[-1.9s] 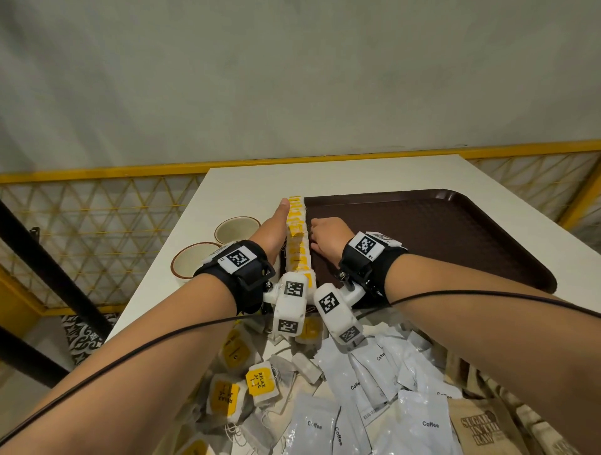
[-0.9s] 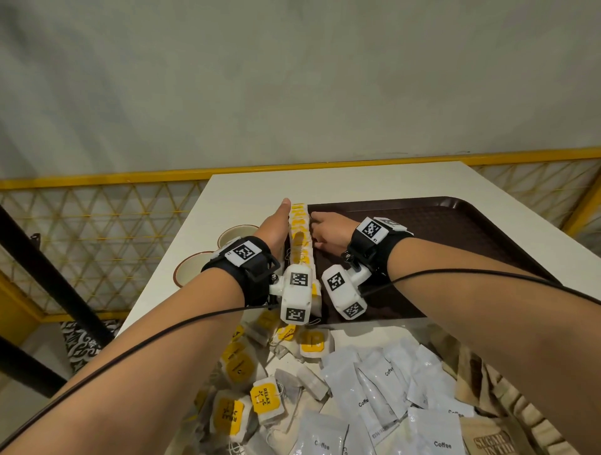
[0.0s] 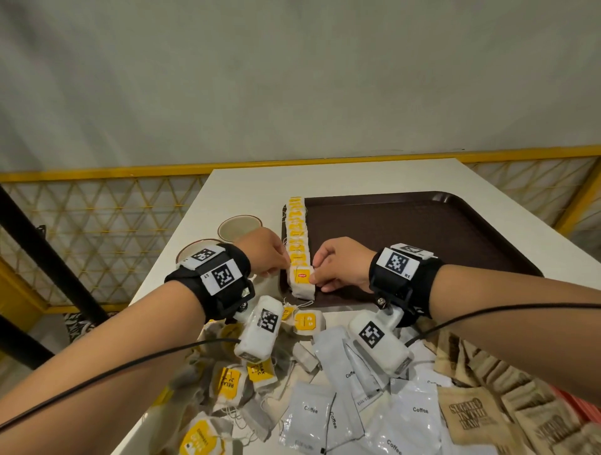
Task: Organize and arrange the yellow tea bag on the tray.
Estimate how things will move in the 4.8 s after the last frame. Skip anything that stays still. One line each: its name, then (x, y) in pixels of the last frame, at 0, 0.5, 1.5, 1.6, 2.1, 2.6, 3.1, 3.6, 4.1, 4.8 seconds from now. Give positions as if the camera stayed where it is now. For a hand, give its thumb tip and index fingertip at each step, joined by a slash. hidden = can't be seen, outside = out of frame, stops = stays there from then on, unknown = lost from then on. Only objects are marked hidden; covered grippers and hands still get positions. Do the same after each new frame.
bunch of yellow-tagged tea bags: hidden hidden hidden hidden hidden hidden (263, 319) (246, 334) (284, 287) (387, 276)
left hand: (288, 262)/(288, 264) (289, 258)/(285, 261) (288, 240)/(290, 246) (285, 234)/(293, 233) (288, 208)/(289, 221) (290, 199)/(291, 214) (254, 364)/(268, 324) (232, 378)/(243, 344) (241, 296)/(241, 301) (353, 264)/(359, 263)
right hand: (311, 282)/(313, 267) (310, 279)/(313, 265) (312, 274)/(309, 276) (320, 252)/(311, 250) (314, 242)/(310, 236) (300, 244)/(298, 246) (294, 351)/(276, 308) (295, 348)/(266, 322) (317, 278)/(313, 258) (398, 261)/(385, 261)

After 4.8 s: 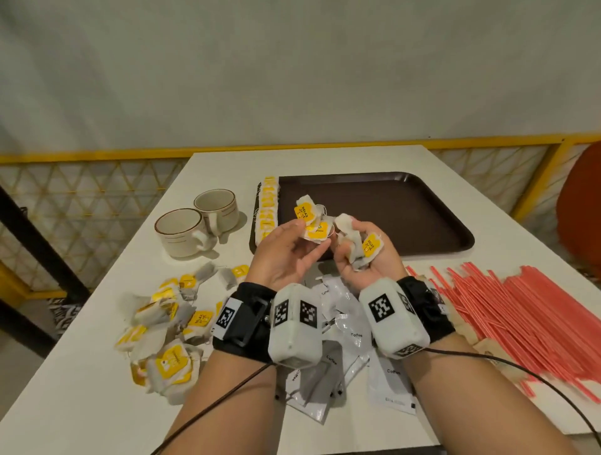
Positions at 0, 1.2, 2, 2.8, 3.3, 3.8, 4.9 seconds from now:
bunch of yellow-tagged tea bags: (333, 230) (332, 236) (334, 244) (332, 248) (324, 241) (324, 243) (332, 241)
left hand: (307, 221)/(311, 220) (322, 241)/(324, 229) (282, 213)/(284, 206) (329, 249)/(329, 242) (314, 233)/(315, 227) (300, 232)/(300, 217) (310, 240)/(325, 233)
right hand: (345, 219)/(334, 219) (328, 238)/(339, 233) (337, 243)/(341, 229) (326, 235)/(330, 223) (320, 238)/(328, 228) (337, 237)/(336, 229) (331, 234)/(337, 232)

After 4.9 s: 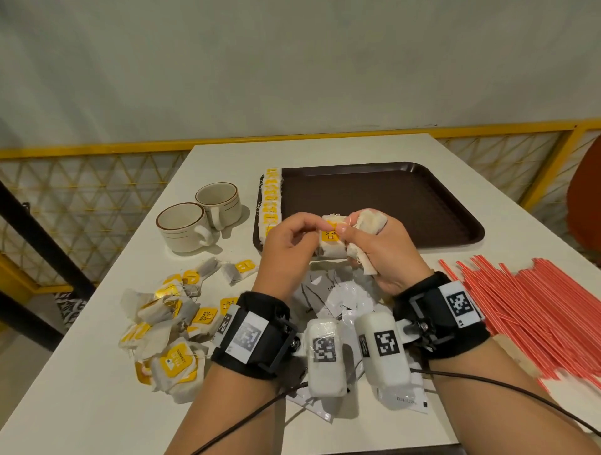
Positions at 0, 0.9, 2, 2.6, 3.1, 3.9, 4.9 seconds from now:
bunch of yellow-tagged tea bags: (338, 235) (337, 240) (328, 235) (329, 245) (335, 237) (325, 244) (325, 234)
left hand: (316, 234)/(332, 228) (333, 240)/(338, 235) (314, 227)/(321, 228) (311, 236)/(315, 231) (315, 234)/(338, 227) (328, 219)/(333, 240) (311, 225)/(318, 223)
right hand: (337, 228)/(343, 226) (345, 228)/(339, 223) (349, 230)/(338, 207) (335, 243)/(335, 240) (336, 232)/(341, 231) (334, 246)/(324, 201) (353, 234)/(347, 227)

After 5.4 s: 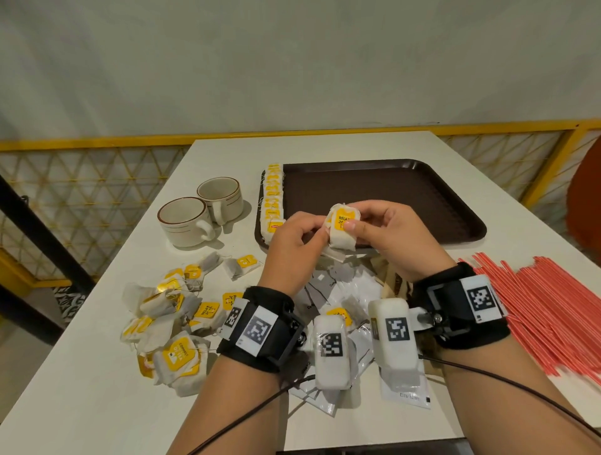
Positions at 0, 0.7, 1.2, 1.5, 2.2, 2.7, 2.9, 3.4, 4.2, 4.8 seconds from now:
bunch of yellow-tagged tea bags: (340, 229) (335, 229) (330, 238) (329, 228) (326, 222) (330, 229) (329, 233) (323, 232) (310, 208) (299, 137)
yellow-tagged tea bag: (344, 316) (344, 316) (344, 316) (344, 316) (344, 316) (344, 316) (344, 316) (344, 316) (339, 313) (326, 157)
left hand: (330, 225)/(341, 217) (315, 220)/(322, 213) (318, 221)/(300, 208) (315, 219)/(303, 206) (312, 214)/(305, 206) (318, 214)/(322, 207) (316, 215)/(321, 211) (320, 231)/(318, 219) (303, 203)/(301, 194) (296, 139)/(293, 129)
right hand: (344, 224)/(338, 208) (362, 219)/(363, 216) (346, 245)/(337, 230) (336, 227)/(336, 209) (331, 219)/(331, 199) (334, 219)/(337, 215) (337, 226)/(340, 222) (338, 243)/(345, 235) (339, 331)/(330, 318) (333, 155)/(340, 146)

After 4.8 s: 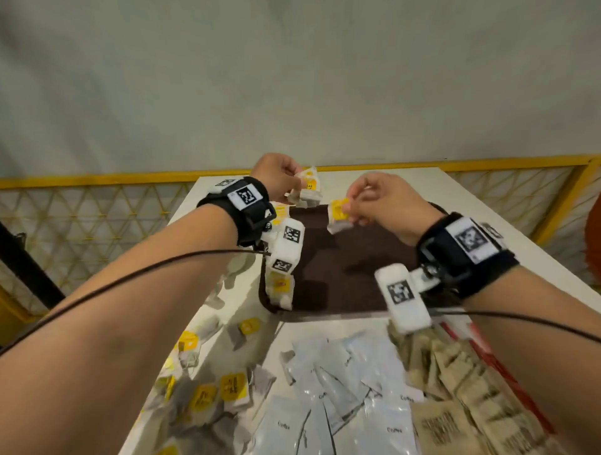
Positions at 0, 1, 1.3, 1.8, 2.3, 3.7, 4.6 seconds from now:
bunch of yellow-tagged tea bags: (307, 187) (305, 205) (303, 204) (304, 211) (305, 214) (302, 213) (299, 214)
yellow-tagged tea bag: (339, 215) (307, 193) stops
left hand: (304, 188)/(302, 179) (298, 202)/(298, 201) (297, 192)/(297, 195) (293, 193)/(295, 192) (296, 203)/(289, 201) (298, 197)/(289, 200) (295, 207)/(292, 207)
right hand: (345, 210)/(353, 202) (318, 210)/(318, 205) (312, 210)/(309, 206) (322, 214)/(313, 210) (317, 209)/(307, 208) (308, 215)/(308, 206) (306, 221)/(303, 210)

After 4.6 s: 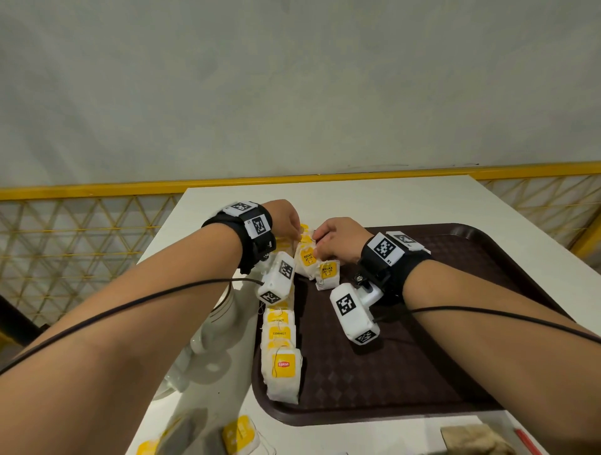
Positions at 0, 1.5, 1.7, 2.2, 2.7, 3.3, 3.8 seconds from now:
yellow-tagged tea bag: (328, 274) (328, 274) (328, 274) (310, 276) (309, 278) (306, 270) (304, 270)
left hand: (301, 235)/(297, 233) (293, 228)/(290, 230) (302, 247)/(287, 246) (274, 245)/(277, 237) (304, 266)/(291, 258) (299, 256)/(289, 250) (286, 237)/(278, 233)
right hand: (315, 256)/(312, 241) (325, 252)/(319, 241) (352, 269)/(332, 260) (312, 273)/(314, 270) (315, 275)/(317, 270) (307, 290)/(320, 274) (327, 260)/(314, 263)

